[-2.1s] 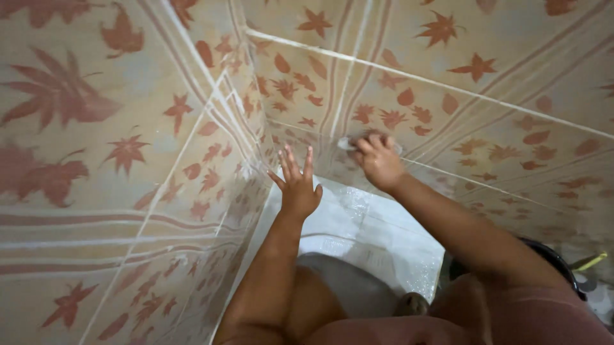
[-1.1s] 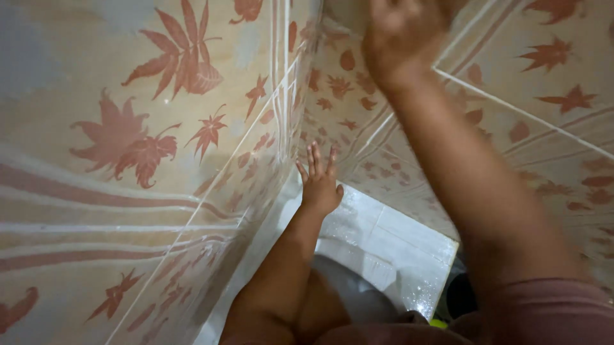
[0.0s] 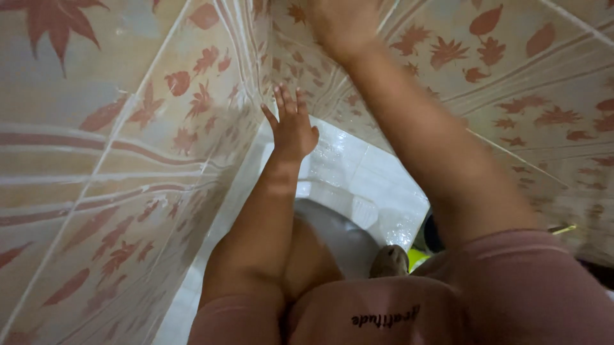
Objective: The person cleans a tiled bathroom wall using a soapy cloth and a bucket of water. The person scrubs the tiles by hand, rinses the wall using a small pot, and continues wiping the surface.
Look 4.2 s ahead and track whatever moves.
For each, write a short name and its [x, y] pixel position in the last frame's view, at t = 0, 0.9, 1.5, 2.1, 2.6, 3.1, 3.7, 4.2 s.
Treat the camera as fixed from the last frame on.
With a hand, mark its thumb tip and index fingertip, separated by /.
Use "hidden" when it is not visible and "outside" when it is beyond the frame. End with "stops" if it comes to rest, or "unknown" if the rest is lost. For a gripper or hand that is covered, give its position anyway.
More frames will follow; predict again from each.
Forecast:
small soapy grey cloth: hidden [357, 63] [384, 143] [366, 144] [366, 143] [386, 159] [408, 177] [381, 180]
small grey pot with handle: hidden hidden hidden hidden hidden [354, 123] [382, 173] [356, 173]
left hand: [314, 128]/[295, 90] [324, 134]/[319, 104] [335, 100]/[339, 79] unknown
right hand: [310, 32]/[312, 15] [359, 79]/[358, 63] [399, 147]/[382, 148] [381, 147]/[362, 143] [378, 149]/[359, 143] [390, 125]/[380, 110] [399, 170]/[400, 163] [382, 185]/[384, 174]

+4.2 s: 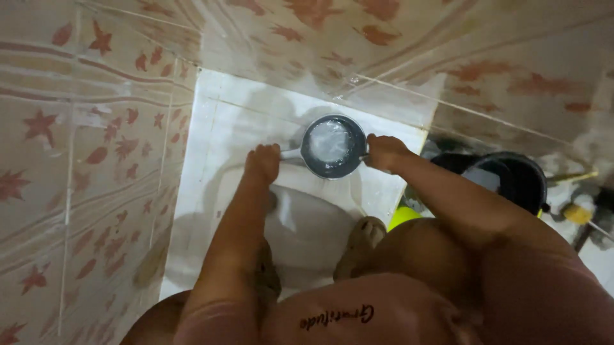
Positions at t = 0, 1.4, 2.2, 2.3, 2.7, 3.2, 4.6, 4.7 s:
small soapy grey cloth: [366, 153] outside outside outside [252, 34] outside [455, 53] [426, 70]
small grey pot with handle: [333, 147] [350, 123] stops
left hand: [275, 159]/[276, 156] [260, 98]/[256, 44] [254, 134]/[249, 87] [254, 132]/[249, 85] [254, 132]/[253, 89] [261, 137]/[263, 94] [306, 159]/[312, 121] [303, 159]/[309, 125]
right hand: [367, 159]/[371, 146] outside [260, 27]/[239, 14] outside [268, 57]/[258, 46] [346, 6]/outside [446, 79]/[433, 69] [429, 96]/[417, 89]

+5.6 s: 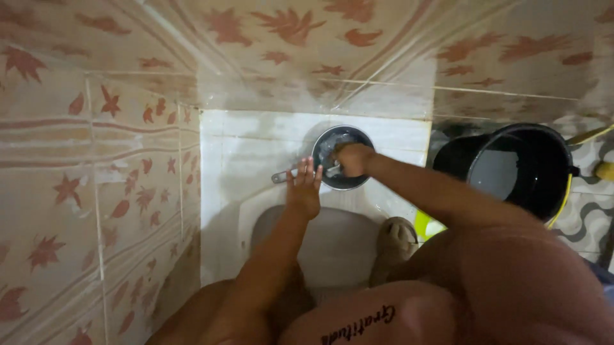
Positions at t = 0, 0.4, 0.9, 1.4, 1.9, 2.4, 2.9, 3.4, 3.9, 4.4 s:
small soapy grey cloth: [333, 166] [351, 85] [373, 118] [310, 104] [248, 66] [276, 110] [272, 91] [329, 148] [348, 142] [268, 72]
left hand: [313, 193]/[320, 165] [315, 185]/[320, 156] [310, 186]/[315, 156] [296, 178]/[278, 150] [275, 172]/[249, 144] [269, 159]/[235, 132] [216, 30]/[91, 15] [237, 13]/outside [225, 149]/[163, 104] [246, 173]/[247, 135]
right hand: [346, 170]/[333, 160] [369, 113]/[351, 98] [380, 134]/[364, 121] [316, 124]/[302, 110] [270, 96]/[242, 81] [291, 137]/[266, 125] [289, 113]/[267, 101] [326, 136]/[319, 135] [352, 155]/[349, 152] [296, 89]/[270, 83]

